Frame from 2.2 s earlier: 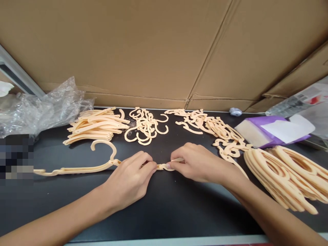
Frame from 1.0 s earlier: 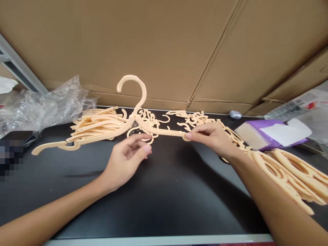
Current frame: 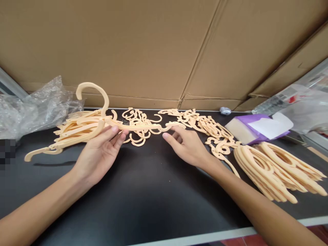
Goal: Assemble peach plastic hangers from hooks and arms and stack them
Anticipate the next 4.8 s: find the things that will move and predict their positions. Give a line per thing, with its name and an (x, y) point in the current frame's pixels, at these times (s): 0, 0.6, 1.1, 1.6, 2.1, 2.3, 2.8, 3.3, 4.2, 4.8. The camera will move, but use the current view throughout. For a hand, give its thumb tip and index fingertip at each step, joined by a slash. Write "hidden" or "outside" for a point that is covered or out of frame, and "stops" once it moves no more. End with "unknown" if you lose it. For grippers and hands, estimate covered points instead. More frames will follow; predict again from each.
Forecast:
peach folding hanger: (104, 122) (136, 139) (154, 114) (154, 115) (149, 127) (143, 143) (155, 192) (154, 192) (140, 182) (195, 190)
left hand: (118, 128)/(114, 125) (141, 146)/(140, 144) (109, 116)/(98, 110) (119, 123)/(117, 116) (119, 121)/(115, 128) (123, 125)/(120, 127) (148, 160)/(143, 145) (145, 160)/(141, 159) (144, 156)/(147, 157) (146, 161)/(146, 162)
right hand: (164, 134)/(168, 139) (153, 155)/(154, 161) (167, 137)/(165, 140) (169, 135)/(167, 138) (161, 145)/(166, 152) (158, 155)/(168, 162) (157, 154)/(171, 165) (176, 195)/(174, 177) (153, 194)/(156, 174) (203, 209)/(215, 204)

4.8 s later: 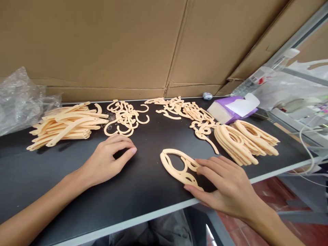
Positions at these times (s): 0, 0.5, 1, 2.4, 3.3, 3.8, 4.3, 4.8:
peach folding hanger: (180, 168) (183, 167) (235, 140) (239, 140) (236, 137) stops
peach hanger arm: hidden hidden hidden hidden hidden hidden (76, 124) (100, 134)
peach notched hanger end piece: (169, 115) (169, 115) (169, 115) (169, 115) (166, 116) (169, 122) stops
left hand: (135, 150)/(135, 151) (136, 153)/(136, 152) (136, 152)/(137, 152) (136, 152)/(136, 153) (126, 144)/(128, 142) (108, 130)/(110, 130) (89, 121)/(89, 120) (115, 133)/(120, 131)
right hand: (187, 182)/(197, 176) (190, 180)/(201, 176) (239, 151)/(260, 152) (243, 156)/(251, 156) (165, 121)/(165, 122) (168, 122)/(168, 125) (164, 125)/(162, 128) (135, 142)/(131, 139)

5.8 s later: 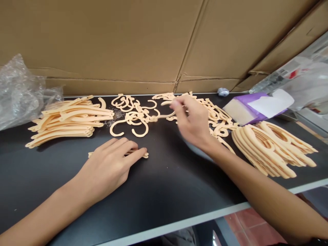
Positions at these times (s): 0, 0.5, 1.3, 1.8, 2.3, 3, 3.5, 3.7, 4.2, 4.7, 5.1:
peach hanger arm: (119, 154) (120, 152) (124, 161) (123, 161) (123, 162) stops
peach hanger hook: (169, 113) (163, 134) (157, 146) (151, 145) (155, 144) (155, 144) (153, 146) (152, 145) (149, 147) stops
left hand: (127, 155)/(144, 153) (132, 154)/(143, 153) (147, 163)/(144, 166) (148, 162)/(145, 164) (149, 163)/(144, 167) (148, 165)/(145, 168) (147, 165)/(145, 169) (147, 164)/(145, 169) (148, 163)/(148, 164) (150, 163)/(145, 168) (150, 163)/(147, 167)
right hand: (174, 104)/(171, 110) (162, 123)/(159, 127) (153, 136)/(148, 136) (146, 142)/(143, 139) (151, 131)/(148, 135) (150, 132)/(148, 137) (148, 134)/(145, 138) (147, 135)/(144, 137) (144, 140)/(142, 142) (143, 142)/(142, 141) (142, 144)/(140, 142)

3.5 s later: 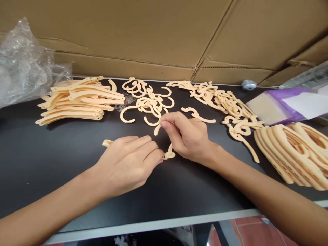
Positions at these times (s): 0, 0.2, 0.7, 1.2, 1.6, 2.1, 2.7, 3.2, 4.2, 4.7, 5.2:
peach hanger hook: (168, 135) (167, 135) (165, 136) (165, 137) (165, 136) (169, 130) (174, 125) (183, 138) (168, 127) (163, 130) (163, 130)
left hand: (158, 155)/(155, 159) (158, 155)/(155, 159) (160, 154)/(159, 155) (162, 154)/(156, 158) (162, 154)/(158, 157) (160, 153)/(156, 157) (156, 149)/(149, 156) (157, 152)/(153, 157) (157, 152)/(155, 155) stops
right hand: (164, 122)/(160, 126) (164, 123)/(159, 125) (161, 128)/(157, 130) (158, 130)/(156, 129) (158, 132)/(155, 130) (161, 128)/(158, 125) (165, 146)/(172, 143) (168, 154)/(168, 151) (165, 148)/(170, 150) (164, 149)/(168, 150) (163, 150)/(167, 151)

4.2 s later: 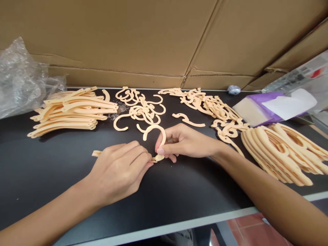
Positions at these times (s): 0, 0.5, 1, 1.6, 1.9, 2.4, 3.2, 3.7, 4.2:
peach hanger arm: (124, 156) (124, 157) (124, 156) (120, 153) (121, 154) (117, 151) (140, 151) stops
peach hanger hook: (158, 135) (154, 137) (154, 138) (165, 134) (162, 129) (159, 126) (169, 117) stops
peach hanger arm: hidden hidden hidden hidden hidden hidden (70, 125) (70, 126) (85, 134)
left hand: (150, 159)/(148, 162) (151, 159)/(148, 162) (151, 159)/(148, 163) (145, 152)/(150, 149) (145, 151)/(150, 147) (142, 147)/(144, 146) (86, 118)/(81, 116) (83, 125)/(89, 126) (94, 130)/(103, 133)
right hand: (155, 155)/(161, 156) (155, 156)/(159, 156) (155, 156)/(158, 158) (183, 103)/(188, 114) (171, 117)/(165, 117) (160, 134)/(153, 132) (167, 118)/(161, 117) (167, 118)/(163, 123) (166, 119)/(163, 123)

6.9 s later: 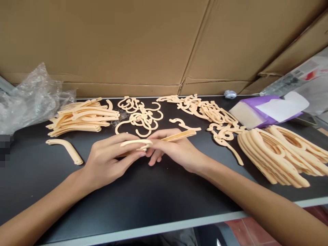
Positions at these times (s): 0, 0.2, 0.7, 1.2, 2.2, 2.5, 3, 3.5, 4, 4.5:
peach hanger arm: (118, 154) (117, 154) (117, 153) (116, 156) (117, 156) (118, 154) (121, 151) (121, 146) (120, 143) (119, 150)
peach hanger hook: (137, 143) (134, 140) (131, 145) (137, 155) (136, 157) (137, 154) (140, 146) (144, 133) (140, 140) (141, 145)
peach hanger arm: (173, 137) (177, 133) (178, 135) (173, 141) (173, 141) (172, 142) (176, 144) (177, 139) (174, 143) (175, 145)
left hand: (140, 151)/(147, 150) (138, 148)/(143, 147) (137, 149)/(138, 149) (141, 155)/(141, 154) (139, 155)/(139, 158) (139, 156)/(139, 159) (141, 153)/(145, 150) (137, 149)/(143, 146) (140, 148)/(145, 146) (139, 151)/(144, 151)
right hand: (142, 145)/(145, 149) (151, 139)/(152, 139) (152, 141)/(150, 142) (151, 146)/(147, 146) (151, 147)/(147, 147) (150, 149)/(145, 149) (154, 146)/(148, 150) (155, 142)/(150, 148) stops

